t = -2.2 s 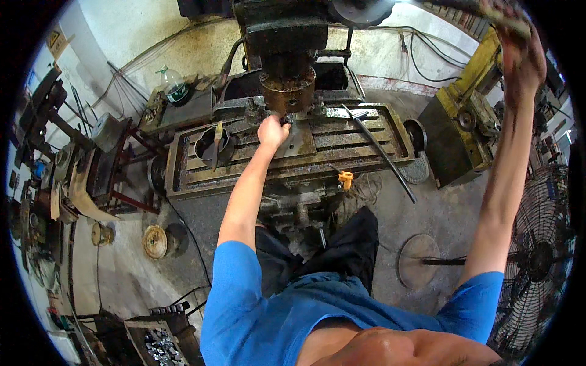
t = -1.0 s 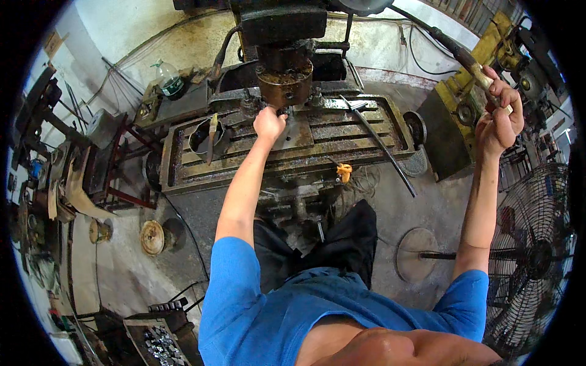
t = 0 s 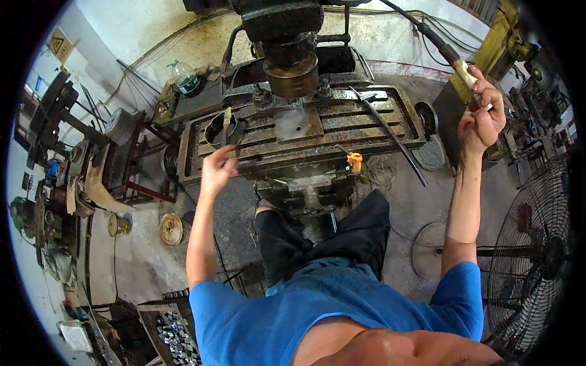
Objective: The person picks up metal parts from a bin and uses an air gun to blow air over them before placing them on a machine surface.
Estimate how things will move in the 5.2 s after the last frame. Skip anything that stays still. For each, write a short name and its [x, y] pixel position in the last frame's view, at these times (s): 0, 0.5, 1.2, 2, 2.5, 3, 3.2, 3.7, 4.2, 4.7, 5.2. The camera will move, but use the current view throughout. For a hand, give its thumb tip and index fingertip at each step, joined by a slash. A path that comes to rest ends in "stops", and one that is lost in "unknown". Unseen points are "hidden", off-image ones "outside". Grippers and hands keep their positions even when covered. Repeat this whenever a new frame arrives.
long feed lever with pale grip: [441, 46] [433, 47] [442, 53] [456, 28] [464, 12] hidden hidden hidden hidden hidden hidden
orange air gun: [353, 161] [353, 161] [353, 161] [353, 161] [353, 161] [353, 161] [353, 161] [375, 151] [322, 125] [327, 166] [353, 142]
small metal part: hidden hidden hidden hidden hidden [131, 305] [136, 265] [148, 238] [158, 233] [246, 181] [286, 145]
left hand: [232, 160]/[234, 148] [157, 224]/[157, 219] [143, 282]/[144, 282] [163, 317]/[158, 317] [162, 315]/[161, 316] [127, 307]/[128, 301] [130, 267]/[134, 260] [143, 238]/[146, 232] [163, 227]/[161, 227] [243, 168]/[244, 170] [285, 135]/[285, 137]
right hand: [479, 111]/[482, 104] [471, 117]/[472, 113] [473, 105]/[468, 87] [500, 66]/[488, 52] [524, 34]/[513, 26] [531, 78]/[534, 58] [389, 170]/[388, 159] [363, 167]/[361, 157] [335, 136]/[340, 133] [348, 186]/[354, 178] [366, 160]/[371, 154]

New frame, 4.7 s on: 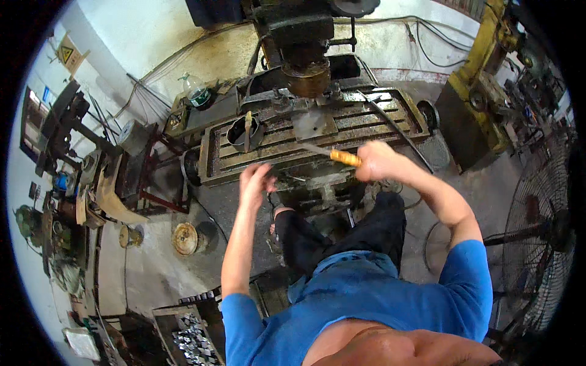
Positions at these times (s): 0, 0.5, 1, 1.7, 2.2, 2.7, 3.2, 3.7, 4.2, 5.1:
long feed lever with pale grip: hidden hidden hidden hidden hidden outside [445, 39] [442, 39] [436, 40] [433, 40]
orange air gun: [344, 157] [365, 137] [357, 143] [366, 158] stops
wooden-handled brush: [248, 130] [248, 130] [248, 130] [248, 130] [248, 130] [248, 130] [248, 130] [248, 130] [251, 127] [296, 110]
small metal part: [269, 177] [304, 143] [307, 135] [312, 126] [314, 110] [312, 107] [310, 108] [308, 108] hidden hidden
left hand: [266, 164]/[267, 167] [304, 134]/[303, 137] [310, 126]/[304, 132] [310, 132]/[309, 124] [314, 115]/[311, 108] [315, 111]/[305, 109] [316, 112]/[304, 115] [313, 113]/[302, 116] [258, 132]/[245, 121] [297, 110]/[295, 109]
right hand: [364, 175]/[369, 168] [377, 152]/[382, 148] [375, 155]/[378, 151] [374, 168]/[378, 166] [418, 146]/[415, 141] unknown

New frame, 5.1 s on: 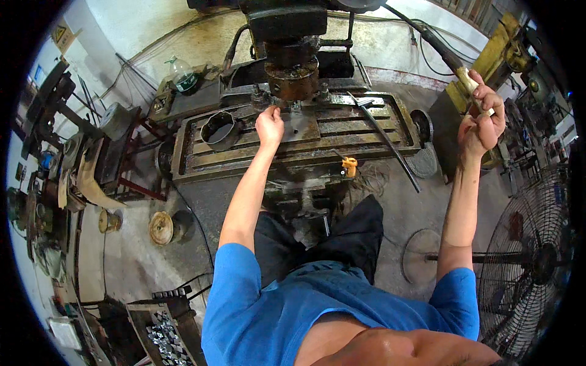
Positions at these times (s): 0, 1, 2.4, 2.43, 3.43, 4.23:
long feed lever with pale grip: [441, 48] [429, 59] [455, 39] [455, 36] outside hidden
orange air gun: [349, 165] [349, 165] [349, 165] [349, 165] [349, 163] [328, 141]
wooden-handled brush: [277, 108] [286, 123] [291, 111] [291, 111] [223, 124] [225, 126]
left hand: [278, 109]/[276, 107] [276, 127]/[278, 129] [282, 119]/[282, 116] [282, 119]/[282, 116] [226, 133]/[222, 130] [147, 214]/[146, 215]
right hand: [480, 114]/[483, 106] [462, 130]/[463, 125] [501, 82]/[500, 81] [504, 76]/[501, 76] [356, 178]/[354, 170] [342, 159]/[346, 151]

